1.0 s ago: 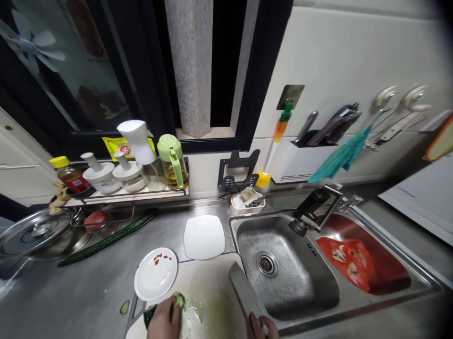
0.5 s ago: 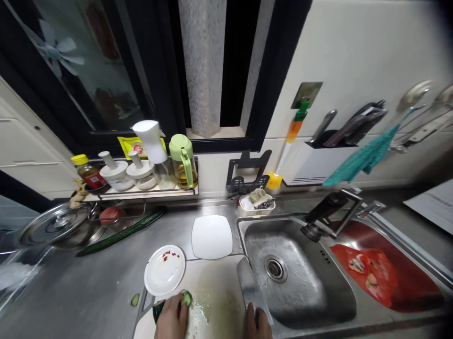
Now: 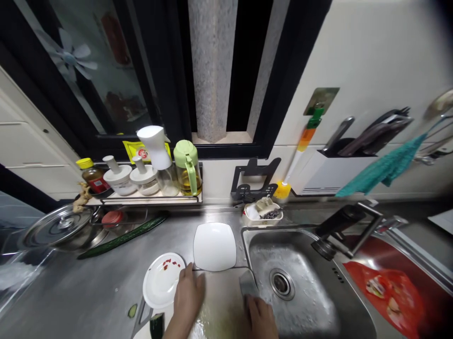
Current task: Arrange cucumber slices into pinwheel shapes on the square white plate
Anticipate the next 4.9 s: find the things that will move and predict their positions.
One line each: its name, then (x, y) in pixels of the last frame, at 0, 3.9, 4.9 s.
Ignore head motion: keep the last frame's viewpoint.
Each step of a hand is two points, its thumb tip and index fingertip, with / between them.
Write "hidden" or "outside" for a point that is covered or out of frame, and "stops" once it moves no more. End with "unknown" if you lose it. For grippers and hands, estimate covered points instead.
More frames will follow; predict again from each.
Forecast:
left hand: (197, 273)/(191, 263) (182, 312)/(181, 312) (220, 316)/(218, 314)
right hand: (252, 310)/(247, 294) (234, 324)/(227, 311) (225, 325)/(219, 324)

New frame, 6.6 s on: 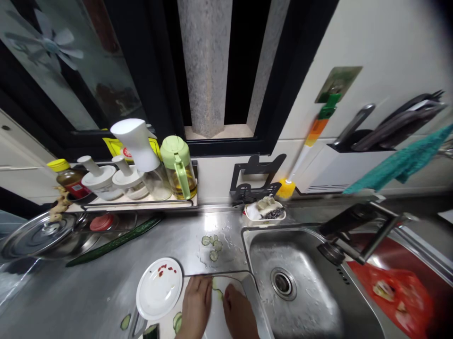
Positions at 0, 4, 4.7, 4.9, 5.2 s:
thin cucumber slice: hidden hidden outside outside (216, 335)
left hand: (208, 283)/(213, 279) (177, 324)/(178, 333) (202, 311)/(208, 328) (211, 315)/(216, 327) (216, 325)/(215, 319)
right hand: (228, 296)/(224, 295) outside/(205, 322) (217, 338)/outside outside (229, 325)/(222, 328)

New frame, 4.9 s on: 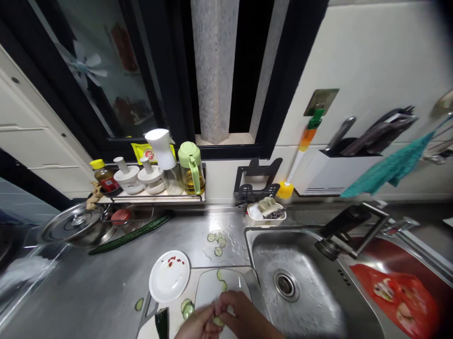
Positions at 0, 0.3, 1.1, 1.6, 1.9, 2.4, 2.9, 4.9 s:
thin cucumber slice: (217, 321) (220, 313) (225, 305) (221, 298) (221, 291) (220, 282) stops
left hand: (216, 298)/(220, 310) (220, 303)/(219, 301) (222, 304)/(219, 302) (217, 293)/(215, 284) (219, 290)/(215, 290) (215, 281)/(215, 285) (215, 281)/(216, 281) (190, 313)/(185, 320)
right hand: (226, 316)/(218, 317) (232, 305)/(226, 307) (233, 300)/(227, 301) (232, 301)/(226, 299) (232, 288)/(227, 288) (229, 272)/(226, 274) (228, 272)/(225, 276) (224, 332)/(214, 323)

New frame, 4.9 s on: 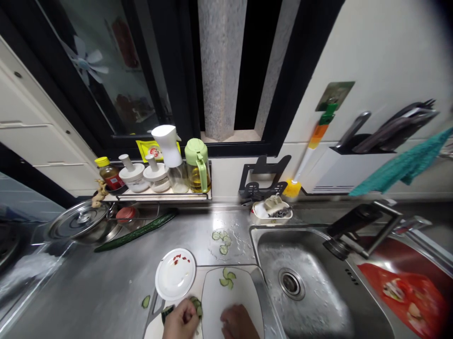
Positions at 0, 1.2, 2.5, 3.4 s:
thin cucumber slice: hidden outside (249, 306) (250, 306)
right hand: (231, 330)/(221, 322) outside/(245, 337) (257, 297)/(253, 298) (269, 326)/(253, 304)

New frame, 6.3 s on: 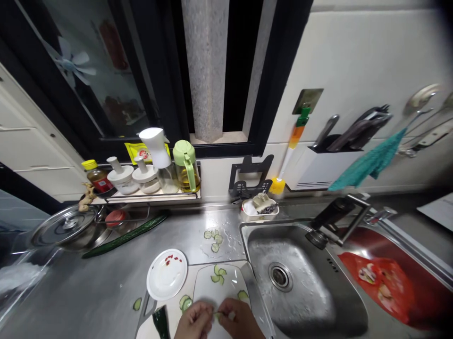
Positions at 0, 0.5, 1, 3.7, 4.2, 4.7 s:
thin cucumber slice: (216, 315) (230, 336) (238, 308) (240, 299) stops
thin cucumber slice: hidden hidden hidden (188, 304) (189, 304) (199, 318)
right hand: (221, 317)/(221, 320) (233, 331)/(228, 334) (247, 318)/(243, 324) unknown

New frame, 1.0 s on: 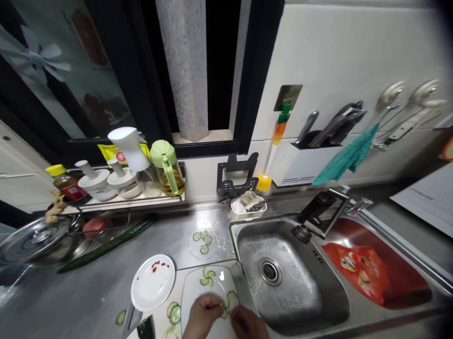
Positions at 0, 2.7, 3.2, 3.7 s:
thin cucumber slice: (226, 309) (229, 298) stops
thin cucumber slice: hidden (177, 309) (177, 310) (187, 323)
left hand: (223, 307)/(219, 311) (171, 313)/(175, 306) (170, 313)/(174, 314) (184, 318)/(182, 324)

